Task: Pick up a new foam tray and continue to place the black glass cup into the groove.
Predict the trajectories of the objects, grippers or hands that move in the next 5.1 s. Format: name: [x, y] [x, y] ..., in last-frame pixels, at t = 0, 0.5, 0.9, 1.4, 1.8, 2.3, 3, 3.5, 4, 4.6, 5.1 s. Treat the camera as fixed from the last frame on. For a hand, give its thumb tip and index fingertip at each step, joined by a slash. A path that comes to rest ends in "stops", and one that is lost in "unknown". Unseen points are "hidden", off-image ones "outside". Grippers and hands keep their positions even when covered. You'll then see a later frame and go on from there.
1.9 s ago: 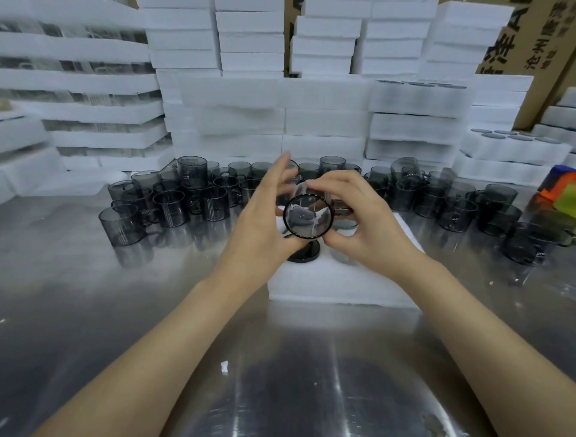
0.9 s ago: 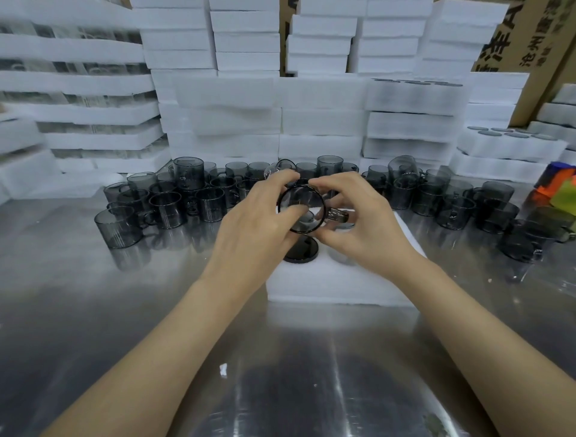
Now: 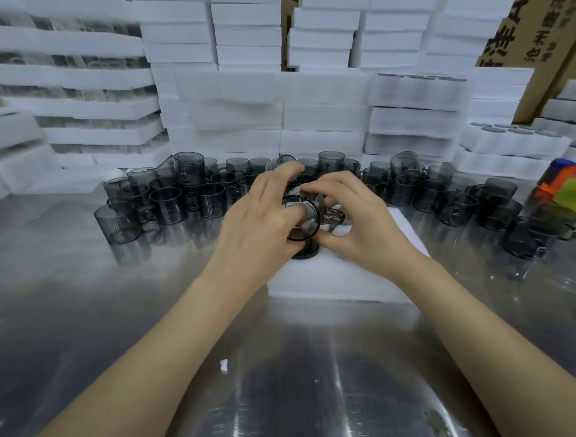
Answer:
black glass cup: [305, 215] [314, 200] [317, 197] [319, 193] [316, 199] [331, 186] [345, 191] [354, 224] [363, 240] [350, 244] [352, 244]
left hand: [299, 242]/[294, 229] [304, 226]/[290, 222] [259, 193]/[251, 203] [297, 210]/[300, 206] [311, 220]/[312, 209] [295, 203]/[299, 204] [258, 206]/[278, 205] [270, 211]/[285, 196] [268, 215]/[281, 196] [252, 226]/[256, 214] [270, 220]/[258, 204]
right hand: [315, 225]/[303, 184] [333, 216]/[323, 175] [335, 210]/[326, 173] [336, 209]/[330, 169] [331, 206]/[323, 173] [332, 206]/[336, 168] [330, 212]/[339, 167] [342, 248]/[329, 205] [368, 250]/[325, 221] [323, 241]/[309, 214] [323, 236]/[308, 212]

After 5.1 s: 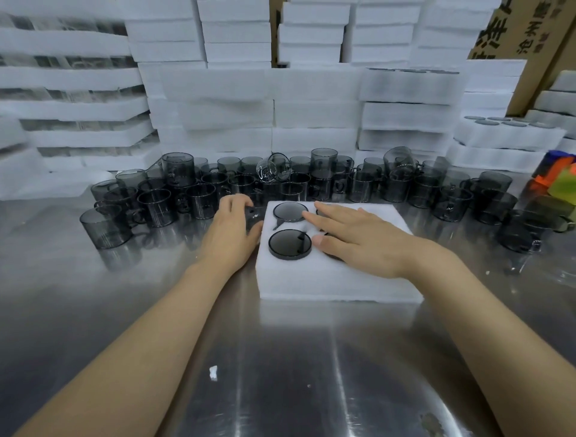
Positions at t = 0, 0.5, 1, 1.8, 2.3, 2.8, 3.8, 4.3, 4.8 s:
black glass cup: [248, 213] [232, 177] [308, 200] [306, 207] [313, 200] [290, 221] [289, 229] [313, 199] [333, 179]
left hand: [262, 220]/[250, 204] [251, 182]/[225, 180] [311, 222]/[303, 190] [298, 238]/[297, 170] [282, 217]/[299, 179] [296, 204]/[296, 204] [289, 228]/[299, 214] [274, 197]/[291, 190] [221, 205]/[229, 207]
right hand: [315, 235]/[300, 211] [373, 206]/[370, 191] [335, 207]/[325, 161] [308, 232]/[304, 176] [309, 226]/[310, 168] [288, 254]/[305, 177] [290, 243]/[281, 196] [320, 217]/[315, 174] [324, 208]/[339, 151]

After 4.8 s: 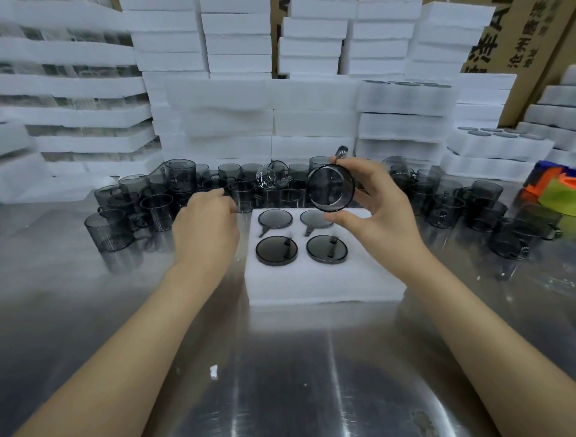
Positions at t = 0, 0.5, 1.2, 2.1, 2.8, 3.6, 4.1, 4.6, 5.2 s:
black glass cup: [330, 187] [362, 187] [364, 208] [366, 201] [361, 213] [355, 219] stops
left hand: [223, 211]/[230, 213] [249, 195]/[261, 186] [254, 212]/[270, 209] [252, 215]/[271, 216] [253, 217]/[272, 219] [254, 217]/[274, 220] [209, 218]/[217, 199] [232, 218]/[236, 201] [272, 198]/[274, 179]
right hand: [322, 214]/[336, 160] [347, 192]/[369, 161] [350, 207]/[365, 177] [361, 188]/[373, 180] [346, 201]/[375, 196] [336, 218]/[346, 197] [361, 207]/[351, 193] [358, 214]/[344, 201] [364, 205]/[344, 204]

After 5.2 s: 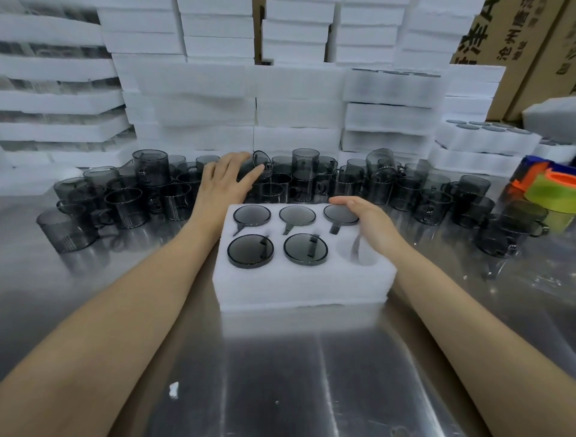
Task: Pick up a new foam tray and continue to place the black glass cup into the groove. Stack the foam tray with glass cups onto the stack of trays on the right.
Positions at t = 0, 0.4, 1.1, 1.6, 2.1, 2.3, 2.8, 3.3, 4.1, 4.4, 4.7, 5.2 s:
black glass cup: [306, 249] [306, 249] [306, 249] [306, 249] [306, 249] [306, 249] [306, 249] [306, 249] [318, 242] [310, 250] [306, 250] [300, 230]
black glass cup: [341, 214] [341, 214] [341, 214] [341, 214] [341, 214] [341, 214] [341, 214] [344, 212] [350, 209] [373, 187] [366, 189] [350, 169]
black glass cup: [255, 166] [239, 143] [300, 198] [299, 216] [359, 218] [367, 240] [359, 248] [357, 251] [366, 249] [366, 257] [361, 253] [354, 228]
white foam tray: [304, 256] [304, 256] [304, 256] [304, 256] [304, 256] [304, 256] [304, 256] [304, 256] [311, 242] [310, 214] [304, 217] [298, 205]
left hand: [251, 192]/[255, 172] [227, 164]/[234, 151] [275, 212]/[287, 205] [295, 243]/[291, 165] [255, 199]/[263, 186] [258, 203]/[272, 199] [264, 206]/[278, 214] [257, 215]/[272, 215] [258, 204]/[241, 204] [262, 199]/[231, 163] [250, 196]/[241, 178] [240, 181]/[248, 193]
right hand: [348, 201]/[328, 199] [345, 199]/[326, 199] [300, 220]/[302, 167] [298, 239]/[291, 180] [358, 231]/[336, 188] [381, 255]/[339, 220] [329, 217]/[314, 195] [322, 218]/[319, 198] [347, 203]/[358, 181] [390, 171]/[365, 168] [391, 165]/[377, 147] [368, 173]/[361, 156]

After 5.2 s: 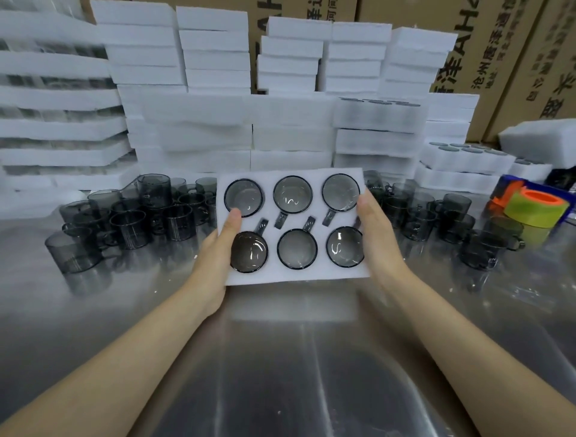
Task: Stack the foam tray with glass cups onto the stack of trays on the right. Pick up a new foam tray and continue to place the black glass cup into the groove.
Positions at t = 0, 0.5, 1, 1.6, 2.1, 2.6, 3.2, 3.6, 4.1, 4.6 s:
black glass cup: [297, 249] [311, 204] hidden hidden hidden hidden hidden hidden hidden hidden
black glass cup: [341, 192] [318, 132] hidden hidden hidden hidden hidden hidden hidden hidden
black glass cup: [346, 246] [353, 178] hidden hidden hidden hidden hidden hidden hidden hidden
white foam tray: [294, 225] [289, 189] [380, 67] [382, 90] stops
white foam tray: [293, 111] [293, 111] [293, 111] [293, 111] [282, 82] [293, 217] [309, 281] [315, 291] [318, 287] [308, 294]
black glass cup: [419, 224] [419, 224] [419, 224] [419, 224] [419, 224] [419, 224] [419, 224] [416, 223] [416, 225] [349, 192]
left hand: [241, 205]/[247, 214] [221, 207]/[259, 205] [277, 233]/[279, 235] [279, 237]/[283, 251] [273, 236]/[276, 253] [210, 233]/[220, 226] [205, 223]/[216, 222] [254, 273]/[276, 244] [256, 275]/[263, 263] [235, 258]/[233, 232]
right hand: [357, 195]/[351, 179] [332, 230]/[326, 217] [398, 89]/[407, 61] [369, 93]/[355, 59] [285, 100]/[280, 71] [277, 257]/[269, 210] [418, 227]/[412, 209] [398, 227]/[416, 216] [402, 225]/[415, 224] [344, 213]/[363, 158]

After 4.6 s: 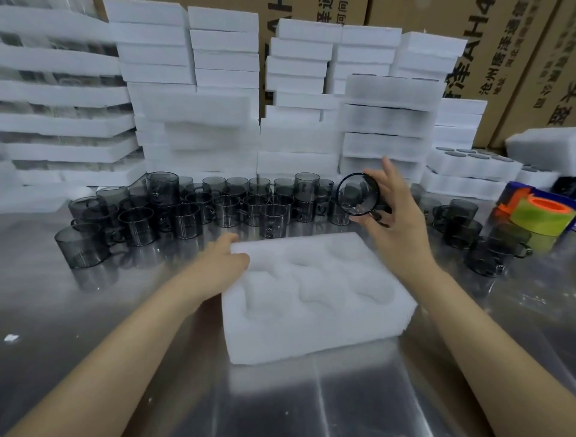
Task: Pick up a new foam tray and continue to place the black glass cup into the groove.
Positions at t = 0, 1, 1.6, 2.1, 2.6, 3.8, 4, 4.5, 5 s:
white foam tray: [315, 296] [323, 286] stops
black glass cup: [358, 195] [271, 237] [271, 249] [267, 252] [272, 249] stops
black glass cup: [485, 258] [485, 258] [485, 258] [485, 258] [486, 249] [396, 245] [394, 219] [340, 223] [320, 222]
left hand: [242, 258]/[241, 232] [238, 213]/[258, 227] [252, 222]/[270, 227] [249, 241]/[275, 223] [246, 240]/[269, 230] [245, 238]/[270, 233] [246, 237]/[271, 235] [247, 237]/[273, 236] [281, 216]/[293, 196]
right hand: [352, 216]/[375, 161] [269, 245]/[271, 214] [255, 263]/[252, 215] [248, 277]/[253, 234] [462, 221]/[480, 214] [368, 256]/[406, 227] [370, 235]/[395, 206] [324, 250]/[332, 198] [306, 241]/[318, 192]

